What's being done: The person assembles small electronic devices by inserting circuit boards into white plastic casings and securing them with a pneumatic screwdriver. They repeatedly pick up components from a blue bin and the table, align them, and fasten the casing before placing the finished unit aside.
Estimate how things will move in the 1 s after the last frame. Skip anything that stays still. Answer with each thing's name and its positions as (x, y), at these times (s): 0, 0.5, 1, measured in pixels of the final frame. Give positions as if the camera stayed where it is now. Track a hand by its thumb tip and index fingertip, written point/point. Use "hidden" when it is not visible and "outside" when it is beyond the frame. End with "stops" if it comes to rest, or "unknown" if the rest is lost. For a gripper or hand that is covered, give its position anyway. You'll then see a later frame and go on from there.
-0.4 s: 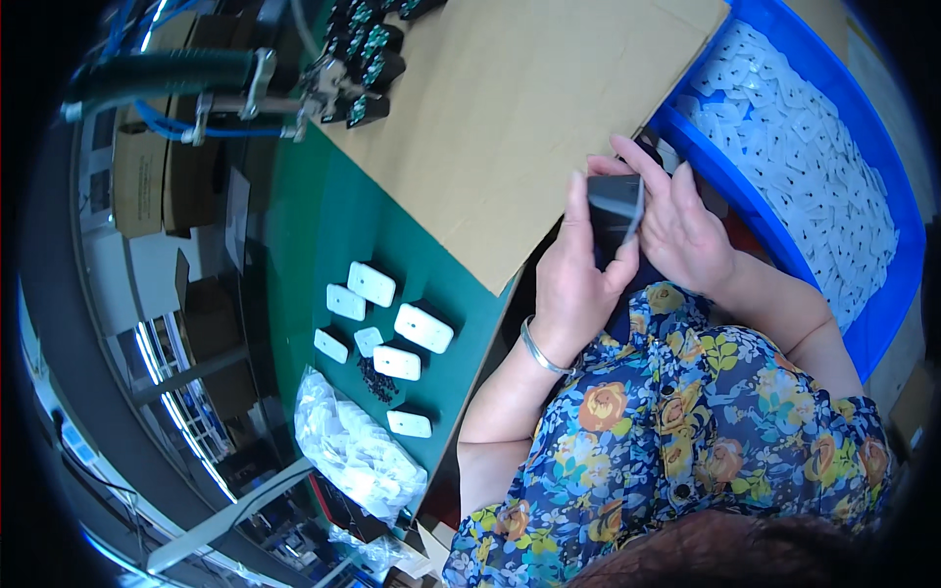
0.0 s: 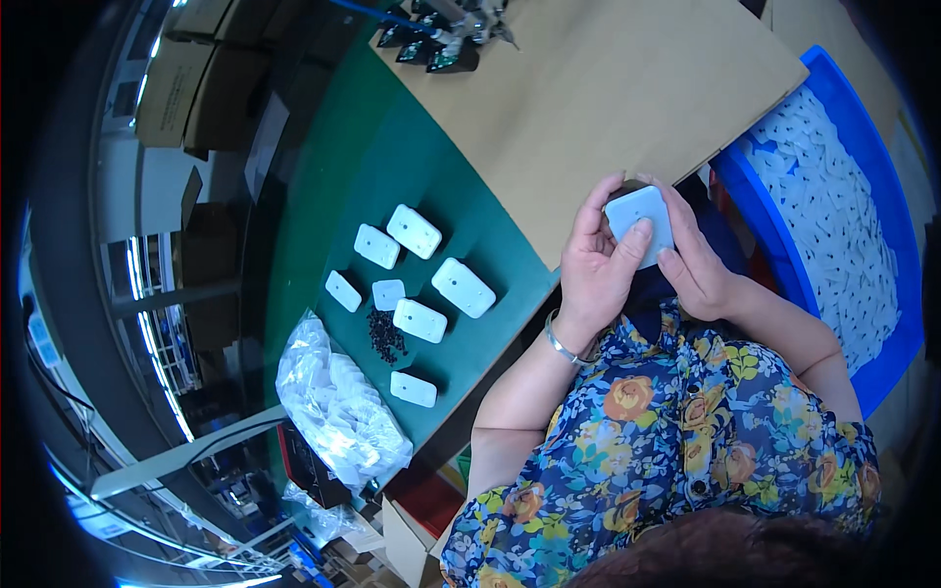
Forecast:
black device casing with white cover: (637, 223) (641, 237) (639, 245)
left hand: (648, 229)/(620, 174) (649, 248)/(616, 188) (650, 262)/(622, 202)
right hand: (667, 252)/(659, 182) (666, 232)/(636, 174) (660, 240)/(627, 193)

